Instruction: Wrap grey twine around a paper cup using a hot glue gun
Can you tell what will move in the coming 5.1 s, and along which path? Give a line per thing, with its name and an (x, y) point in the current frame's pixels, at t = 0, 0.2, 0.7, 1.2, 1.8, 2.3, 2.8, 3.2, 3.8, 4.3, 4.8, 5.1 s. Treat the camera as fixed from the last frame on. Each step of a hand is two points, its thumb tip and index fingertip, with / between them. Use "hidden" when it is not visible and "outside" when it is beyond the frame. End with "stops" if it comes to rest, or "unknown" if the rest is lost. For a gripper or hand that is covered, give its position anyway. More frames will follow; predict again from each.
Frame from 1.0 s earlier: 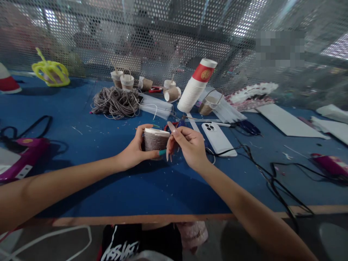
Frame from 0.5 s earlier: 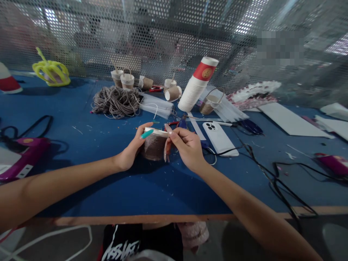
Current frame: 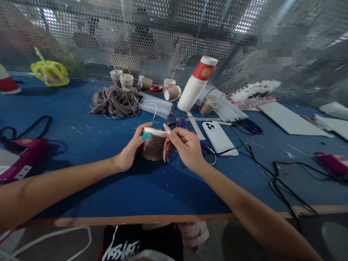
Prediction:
left hand: (144, 133)/(151, 125) (145, 134)/(151, 125) (145, 133)/(152, 124) (144, 133)/(151, 125) (144, 132)/(151, 124) (145, 134)/(151, 124) (148, 136)/(151, 125) (147, 135)/(151, 126) (148, 137)/(150, 125) (148, 138)/(150, 126) (144, 133)/(151, 125) (145, 134)/(151, 125)
right hand: (167, 130)/(168, 142) (167, 130)/(167, 142) (167, 129)/(166, 142) (166, 129)/(166, 142) (167, 129)/(167, 142) (167, 129)/(168, 142) (167, 129)/(167, 143) (160, 140)/(168, 143) stops

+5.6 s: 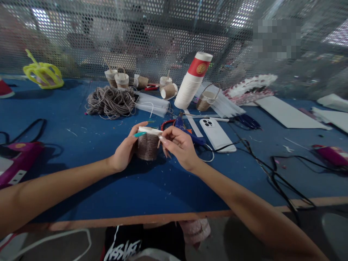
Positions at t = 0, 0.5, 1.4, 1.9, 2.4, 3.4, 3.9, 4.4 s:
twine-wrapped paper cup: (148, 144) (148, 143) (146, 132) (142, 129) (133, 119) (142, 124) (144, 127) (143, 127)
blue hot glue gun: (184, 129) (184, 129) (184, 129) (184, 129) (184, 129) (207, 104) (185, 125) (181, 127)
grey twine strand: (159, 140) (158, 141) (158, 128) (145, 131) (150, 138) (145, 143) stops
left hand: (139, 133)/(147, 123) (143, 136)/(147, 124) (150, 141)/(140, 117) (150, 139)/(135, 114) (134, 120)/(127, 112) (149, 131)/(142, 117) (153, 137)/(141, 117) (153, 138)/(141, 118)
right hand: (159, 138)/(163, 141) (157, 140)/(162, 141) (157, 122)/(162, 126) (155, 143)/(153, 137) (159, 159)/(155, 172) (191, 112)/(195, 115) (165, 132)/(170, 135) (167, 134)/(174, 136)

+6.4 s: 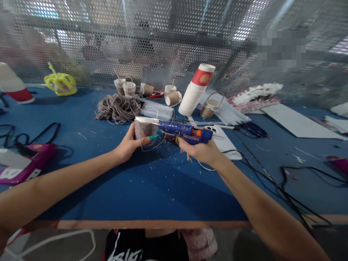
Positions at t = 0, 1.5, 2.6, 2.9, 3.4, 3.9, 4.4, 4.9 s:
twine-wrapped paper cup: (146, 130) (146, 130) (145, 128) (145, 128) (144, 128) (140, 126) stops
blue hot glue gun: (186, 133) (187, 132) (189, 131) (190, 131) (190, 131) (185, 136) (176, 136) (176, 136)
grey twine strand: (148, 149) (152, 149) (154, 144) (154, 143) (154, 143) (150, 147) (146, 148) (149, 145)
left hand: (152, 138)/(146, 123) (154, 141)/(150, 126) (150, 139)/(149, 126) (148, 139)/(149, 127) (146, 138)/(149, 127) (149, 135)/(141, 120) stops

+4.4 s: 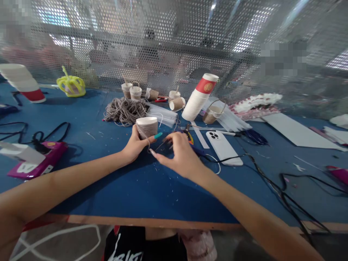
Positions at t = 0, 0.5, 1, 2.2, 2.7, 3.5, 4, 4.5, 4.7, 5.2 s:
twine-wrapped paper cup: (147, 128) (149, 129) (151, 131) (148, 131) (148, 131) (150, 134) (151, 136) (151, 138) (154, 139) (156, 139)
grey twine strand: (151, 150) (156, 147) (157, 157) (170, 148) (176, 132) (175, 131) (176, 128) (176, 130) (177, 131) (177, 132)
left hand: (158, 137)/(145, 125) (157, 138)/(146, 125) (159, 140)/(147, 124) (156, 137)/(146, 121) (156, 138)/(146, 122) (155, 137)/(145, 117) (153, 136)/(151, 123) (156, 141)/(158, 129) (155, 142)/(159, 128) (154, 143)/(159, 132)
right hand: (156, 151)/(166, 143) (161, 144)/(157, 152) (166, 130)/(170, 144) (177, 155)/(183, 150) (197, 123)/(201, 139) (191, 125)/(198, 139) (188, 122)/(195, 135) (185, 123)/(192, 136) (183, 124)/(190, 136) (178, 126)/(187, 138)

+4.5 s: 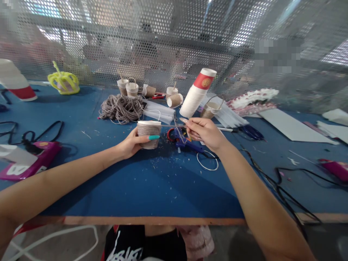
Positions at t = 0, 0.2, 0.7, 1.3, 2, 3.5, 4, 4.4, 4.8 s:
grey twine strand: (173, 126) (175, 128) (175, 129) (176, 124) (167, 129) (164, 136) (162, 137) stops
left hand: (153, 138)/(155, 126) (152, 139)/(156, 125) (151, 140)/(156, 129) (149, 132)/(149, 123) (150, 133)/(152, 121) (156, 138)/(147, 125) (156, 139)/(145, 124) stops
right hand: (182, 119)/(189, 132) (180, 120)/(188, 133) (176, 122)/(185, 135) (180, 123)/(179, 118) (172, 131)/(164, 126) (168, 142)/(166, 138) (166, 142)/(164, 136) (164, 143)/(162, 138) (162, 144)/(161, 140)

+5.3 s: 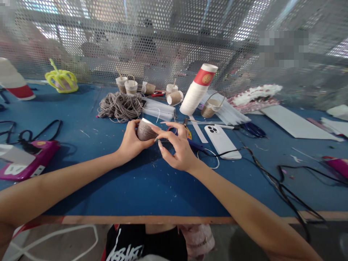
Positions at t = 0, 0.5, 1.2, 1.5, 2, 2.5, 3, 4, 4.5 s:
twine-wrapped paper cup: (146, 131) (146, 131) (151, 133) (151, 134) (150, 135) (151, 132) (150, 132) (132, 119) (148, 127)
blue hot glue gun: (188, 142) (188, 142) (188, 142) (188, 142) (188, 142) (188, 142) (188, 142) (204, 126) (206, 121)
grey twine strand: (158, 136) (156, 136) (162, 126) (163, 127) (162, 128) (162, 128) (154, 135) (151, 124) (159, 140)
left hand: (154, 139)/(142, 123) (152, 140)/(142, 123) (149, 134)/(153, 123) (148, 135)/(153, 126) (154, 141)/(154, 126) (155, 140)/(152, 123) (159, 143)/(157, 124) (142, 121)/(135, 113) (156, 136)/(149, 123)
right hand: (162, 147)/(156, 139) (161, 147)/(158, 138) (163, 140)/(167, 122) (167, 132)/(168, 125) (165, 133)/(166, 126) (168, 135)/(167, 126) (166, 144)/(166, 121) (200, 133)/(201, 132) (190, 128)/(194, 133)

